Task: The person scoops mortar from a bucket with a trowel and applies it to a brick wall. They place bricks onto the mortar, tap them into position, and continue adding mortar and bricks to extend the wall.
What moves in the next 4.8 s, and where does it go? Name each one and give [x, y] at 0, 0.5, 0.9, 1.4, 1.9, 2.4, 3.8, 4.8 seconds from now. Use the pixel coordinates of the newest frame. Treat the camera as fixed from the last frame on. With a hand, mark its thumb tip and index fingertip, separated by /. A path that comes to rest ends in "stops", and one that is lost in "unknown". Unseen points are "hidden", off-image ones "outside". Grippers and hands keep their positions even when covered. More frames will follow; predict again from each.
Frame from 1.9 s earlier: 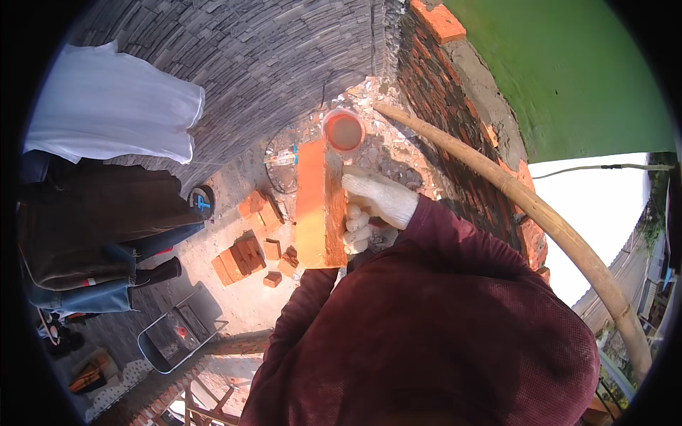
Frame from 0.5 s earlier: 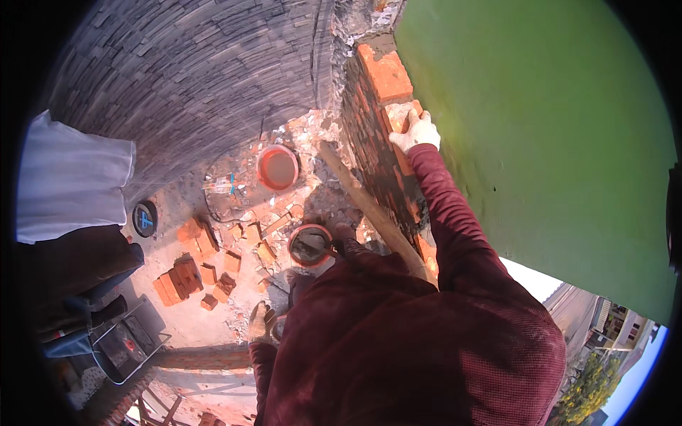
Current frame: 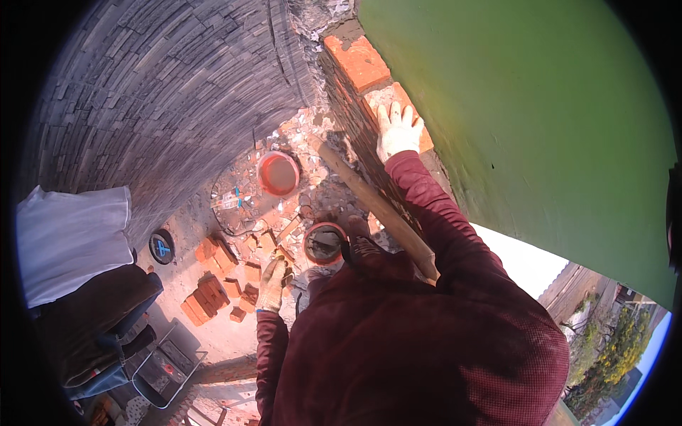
steel trowel with wooden handle: [328, 242] [328, 242] hidden hidden hidden hidden [319, 257] [416, 114]
left hand: [280, 262]/[282, 257] [376, 117]/[357, 110] [381, 108]/[378, 112] [389, 107]/[384, 113] [388, 109]/[377, 118] [390, 118]/[380, 119] [313, 328]/[302, 317] [297, 324]/[301, 325]
right hand: [384, 134]/[385, 107] [387, 145]/[389, 115] [391, 140]/[389, 110] [389, 81]/[390, 85] [386, 67]/[393, 71] [391, 82]/[394, 85] [342, 272]/[352, 268] [420, 145]/[434, 124]

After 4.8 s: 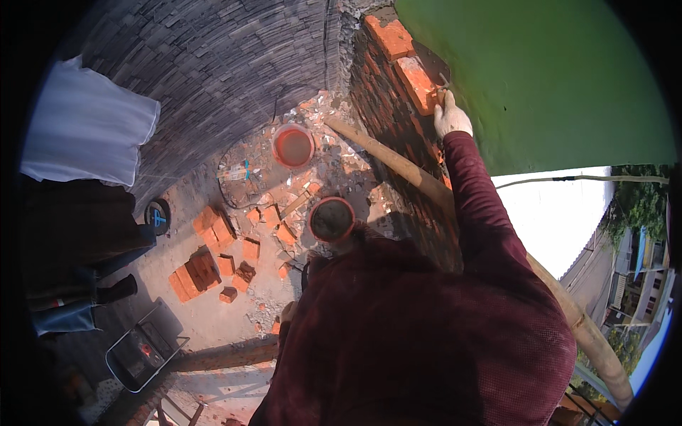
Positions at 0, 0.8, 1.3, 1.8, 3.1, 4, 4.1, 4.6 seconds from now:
steel trowel with wooden handle: [438, 75] [409, 125] [377, 196] [336, 214] [299, 151] [337, 206] [342, 207] [342, 220]
left hand: [295, 301]/[299, 305] [273, 286]/[272, 283] [286, 297]/[283, 293] [334, 306]/[321, 295] [328, 298]/[318, 294] [317, 241]/[312, 237] [315, 241]/[309, 236] [316, 241]/[314, 233]
right hand: [438, 105]/[450, 91] [386, 137]/[393, 138] [378, 226]/[383, 212] [351, 213]/[353, 210] [303, 167]/[307, 161] [350, 227]/[350, 215] [354, 229]/[355, 217] [347, 233]/[348, 229]

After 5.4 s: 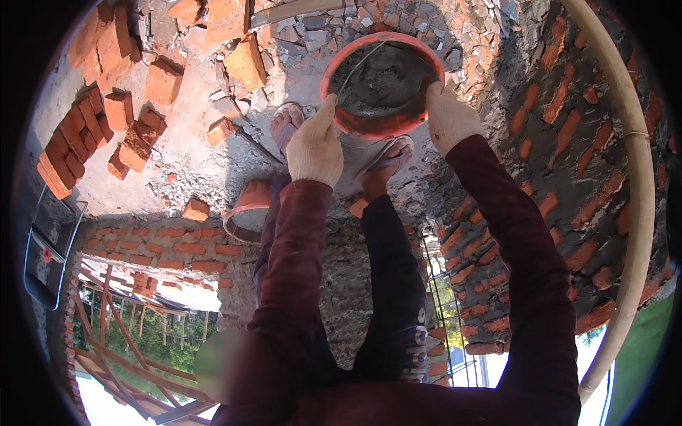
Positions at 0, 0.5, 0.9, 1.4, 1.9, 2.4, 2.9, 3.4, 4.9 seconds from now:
steel trowel with wooden handle: [410, 96] [393, 104] [398, 107] [368, 121] [412, 110] [397, 115] [418, 107] [396, 112] [533, 361]
orange mortar bucket with wire handle: [382, 85] [382, 88] [379, 88] [377, 88] [391, 89] [393, 88] [386, 88] [390, 86] [428, 129]
left hand: [333, 123]/[334, 99] [321, 117]/[325, 96] [333, 120]/[339, 98] [326, 124]/[333, 100] [331, 114]/[335, 93] [338, 111]/[343, 93] [340, 113]/[345, 94] [343, 115]/[347, 95] [209, 253]/[197, 216]
right hand: [440, 114]/[443, 93] [410, 104]/[387, 109] [389, 125]/[395, 138] [380, 148]/[388, 138] [440, 148]/[423, 152] [415, 144]/[420, 140] [446, 135]/[454, 131] [398, 145]/[402, 139] [506, 382]/[510, 375]

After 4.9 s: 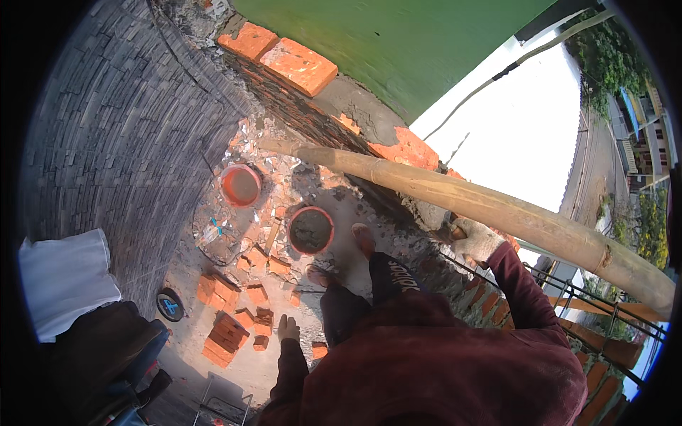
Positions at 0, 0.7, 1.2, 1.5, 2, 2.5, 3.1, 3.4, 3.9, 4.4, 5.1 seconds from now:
steel trowel with wooden handle: [437, 216] [393, 113] [397, 144] [379, 129] [411, 152] [425, 158] [374, 124] [397, 138] [440, 215] [318, 224] [337, 234]
left hand: [289, 317]/[285, 312] [291, 328]/[285, 324] [282, 319]/[276, 313] [285, 313]/[279, 307] [293, 319]/[290, 315] [286, 316]/[281, 310] [292, 317]/[286, 308] [290, 308]/[286, 301] [317, 308]/[312, 305] [300, 247]/[286, 247] [307, 238]/[306, 233]
right hand: [455, 248]/[457, 241] [411, 154]/[415, 137] [419, 155]/[416, 156] [397, 141]/[398, 145] [432, 168]/[429, 168] [442, 173]/[431, 179] [385, 142]/[389, 147] [412, 151]/[410, 159] [451, 250]/[453, 236] [332, 222]/[327, 215] [350, 235]/[349, 232]

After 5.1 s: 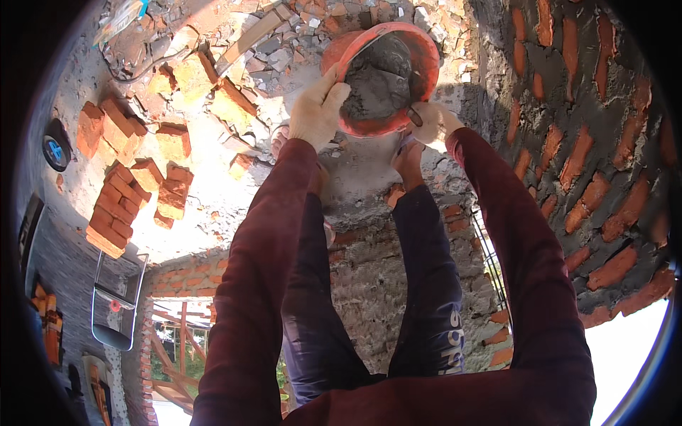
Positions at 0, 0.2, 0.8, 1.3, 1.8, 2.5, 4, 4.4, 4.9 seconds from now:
steel trowel with wooden handle: [390, 100] [377, 106] [475, 213] [607, 325] [646, 277] [634, 305] [634, 308] [605, 272] [576, 260]
orange mortar bucket with wire handle: [383, 79] [383, 81] [362, 77] stops
left hand: [344, 87]/[340, 68] [337, 90]/[332, 73] [239, 207]/[239, 194] [231, 295]/[229, 266] [254, 360]/[234, 315] [288, 404]/[292, 374] [284, 339]/[269, 307] [305, 390]/[268, 339] [337, 338]/[335, 319]
right hand: [415, 123]/[413, 113] [398, 142]/[397, 131] [477, 281]/[483, 268] [575, 359]/[578, 341] [608, 314]/[611, 299] [613, 333]/[610, 315] [585, 355]/[591, 332] [588, 291]/[594, 274] [556, 297]/[570, 275]

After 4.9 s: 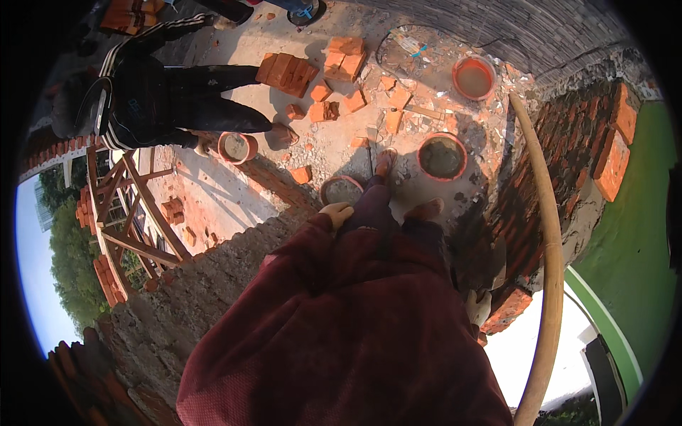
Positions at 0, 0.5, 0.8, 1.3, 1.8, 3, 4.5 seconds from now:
steel trowel with wooden handle: [492, 266] [502, 162] [477, 163] [487, 185] [472, 174] [393, 160] [487, 101]
plain orange brick: hidden hidden [349, 45] [349, 45] [349, 45] [352, 45] [449, 151]
left hand: [354, 209]/[354, 210] [348, 228]/[349, 227] [338, 229]/[337, 225] [355, 147]/[353, 143] [338, 156]/[334, 152] [352, 59]/[366, 41] [437, 84]/[474, 106]
right hand: [474, 291]/[486, 289] [488, 190]/[493, 190] [468, 192]/[474, 191] [464, 204]/[467, 207] [457, 193]/[460, 195] [382, 164]/[382, 171] [480, 140]/[477, 142]

